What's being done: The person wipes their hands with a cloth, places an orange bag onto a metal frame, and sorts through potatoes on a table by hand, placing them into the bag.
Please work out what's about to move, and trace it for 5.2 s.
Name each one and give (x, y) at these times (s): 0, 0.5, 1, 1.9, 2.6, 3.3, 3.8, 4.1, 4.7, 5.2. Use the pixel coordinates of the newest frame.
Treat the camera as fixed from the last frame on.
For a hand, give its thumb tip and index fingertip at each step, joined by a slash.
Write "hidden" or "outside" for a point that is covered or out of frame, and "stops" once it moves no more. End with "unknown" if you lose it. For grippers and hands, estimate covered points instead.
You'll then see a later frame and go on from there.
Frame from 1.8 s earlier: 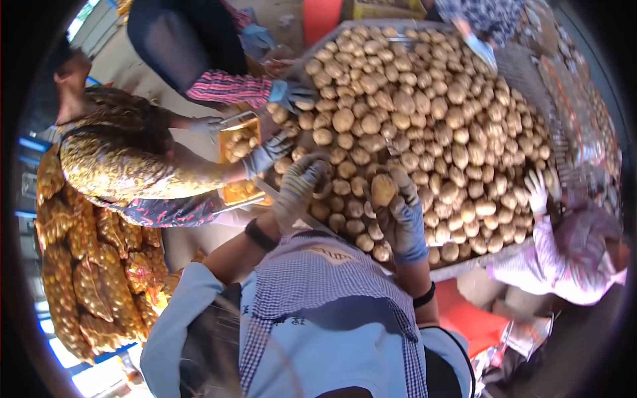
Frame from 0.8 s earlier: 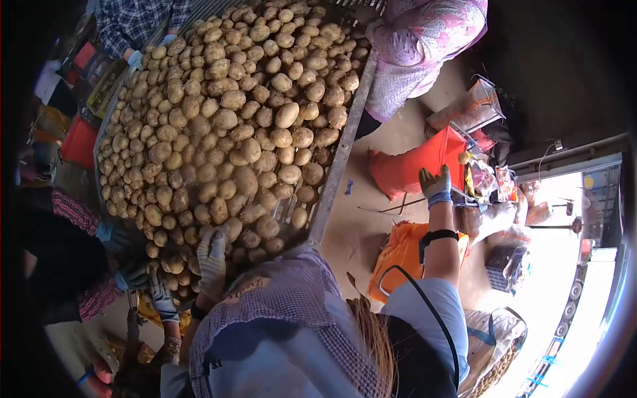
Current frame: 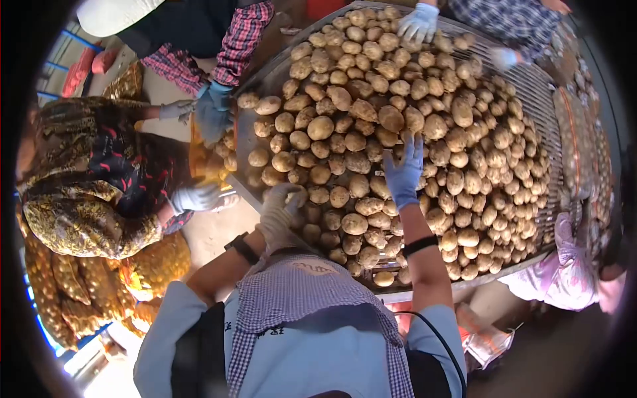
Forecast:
orange plastic bag: (375, 354) (375, 354) (375, 354) (375, 354) (343, 351) (343, 342) (342, 341) (344, 344) (338, 367) (338, 362)
left hand: (298, 197)/(298, 188) (291, 145)/(282, 124) (241, 147)/(224, 136) (279, 169)/(273, 144) (261, 314)/(266, 309) (267, 308)/(270, 302) (266, 298)/(267, 293) (271, 310)/(274, 305) (276, 337)/(282, 335) (261, 340)/(264, 336)
right hand: (383, 154)/(407, 133) (333, 191)/(352, 159) (306, 180)/(320, 147) (276, 335)/(283, 339) (335, 335)/(338, 333) (332, 326)/(332, 324) (326, 320)/(326, 318) (332, 333)/(335, 331) (298, 395)/(298, 397) (331, 381)/(332, 381)

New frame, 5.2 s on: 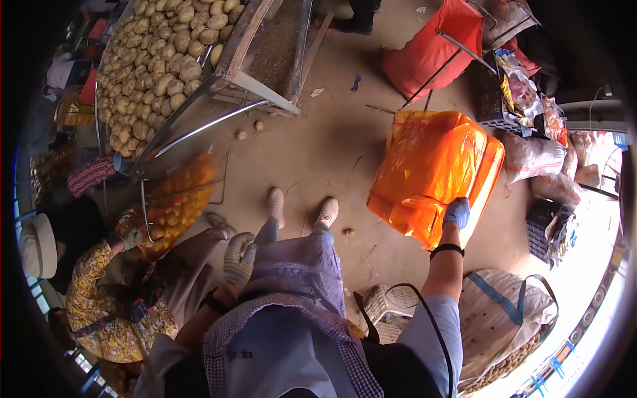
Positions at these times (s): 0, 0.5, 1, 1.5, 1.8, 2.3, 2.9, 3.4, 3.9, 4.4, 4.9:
orange plastic bag: (426, 177) (381, 298) (183, 326) (103, 303) (107, 327) (118, 309) (81, 321) (82, 300) (99, 282) (105, 283) (101, 276)
left hand: (253, 247)/(253, 239) (217, 260)/(217, 253) (171, 300)/(160, 285) (161, 322)/(158, 321) (152, 356)/(153, 356) (131, 326)/(131, 326) (82, 338)/(81, 341) (105, 296)/(102, 296) (109, 276)/(109, 274) (115, 272)/(114, 267) (104, 254)/(106, 248)
right hand: (458, 205)/(460, 205) (407, 335)/(409, 334) (206, 306)/(215, 300) (133, 301)/(136, 301) (133, 298)/(130, 291) (156, 249)/(154, 243) (132, 280)/(132, 275) (130, 241)/(123, 228) (109, 260)/(109, 249) (113, 261)/(113, 254) (109, 256)/(106, 249)

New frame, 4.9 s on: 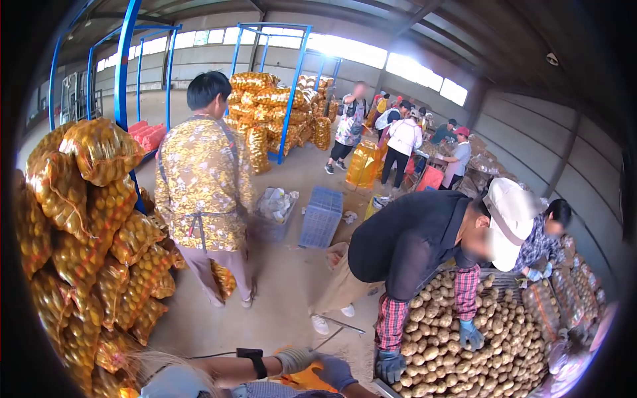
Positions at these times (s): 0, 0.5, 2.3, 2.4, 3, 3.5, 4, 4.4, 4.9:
orange plastic bag: (304, 378) (308, 368) (325, 344) (326, 342) (330, 333) stops
left hand: (313, 361)/(316, 358) (271, 335)/(270, 333) (286, 335)/(287, 333) (291, 331)/(295, 329) (306, 322)/(310, 321) (313, 321)/(314, 319) stops
right hand: (313, 370)/(314, 357) (347, 366)/(343, 361) (365, 360)/(361, 356) (360, 361)/(358, 354) (356, 346)/(355, 340) (358, 343)/(358, 341) (361, 339)/(360, 337) (359, 339)/(359, 331) (358, 339)/(357, 332)

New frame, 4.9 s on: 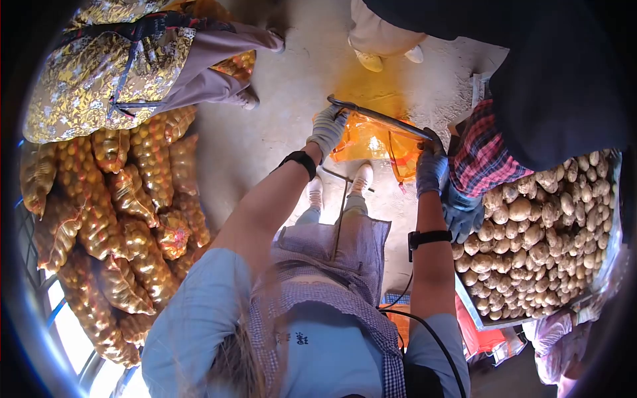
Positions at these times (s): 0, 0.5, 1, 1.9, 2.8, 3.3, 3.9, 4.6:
orange plastic bag: (376, 141) (374, 131) (357, 178) (342, 224) (344, 216) (347, 214) (360, 204) (403, 172)
metal bag-holder frame: (358, 167) (358, 167) (358, 167) (358, 167) (358, 167) (358, 167) (356, 186) (394, 161)
left hand: (344, 112)/(349, 105) (348, 115)/(348, 109) (300, 171)/(307, 159) (285, 244)/(286, 239) (290, 241)/(296, 239) (296, 245)/(309, 238) (295, 230)/(298, 230) (343, 210)/(342, 213)
right hand: (425, 144)/(424, 130) (423, 142)/(425, 133) (391, 219)/(390, 201) (370, 272)/(369, 271) (374, 266)/(371, 263) (373, 263)/(376, 251) (361, 261)/(362, 255) (418, 237)/(417, 231)

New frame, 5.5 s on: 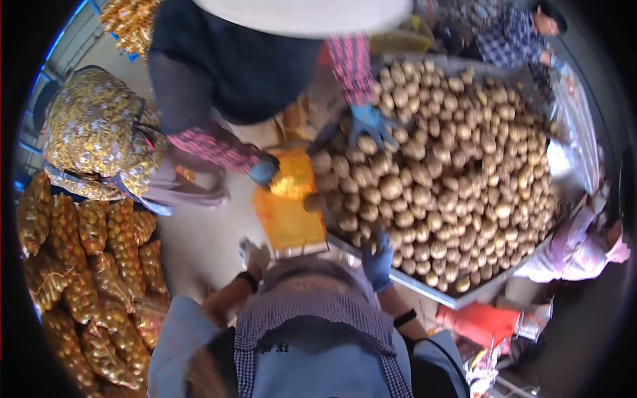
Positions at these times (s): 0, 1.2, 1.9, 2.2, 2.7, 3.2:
left hand: (265, 251)/(251, 240) (405, 196)/(406, 176) (302, 192)/(299, 192) (309, 196)/(301, 196) (308, 195)/(316, 196) (318, 204)/(311, 201)
right hand: (363, 240)/(372, 227) (425, 208)/(448, 187) (393, 193)/(409, 168) (364, 216)/(378, 186) (343, 216)/(339, 193) (358, 207)/(353, 200)

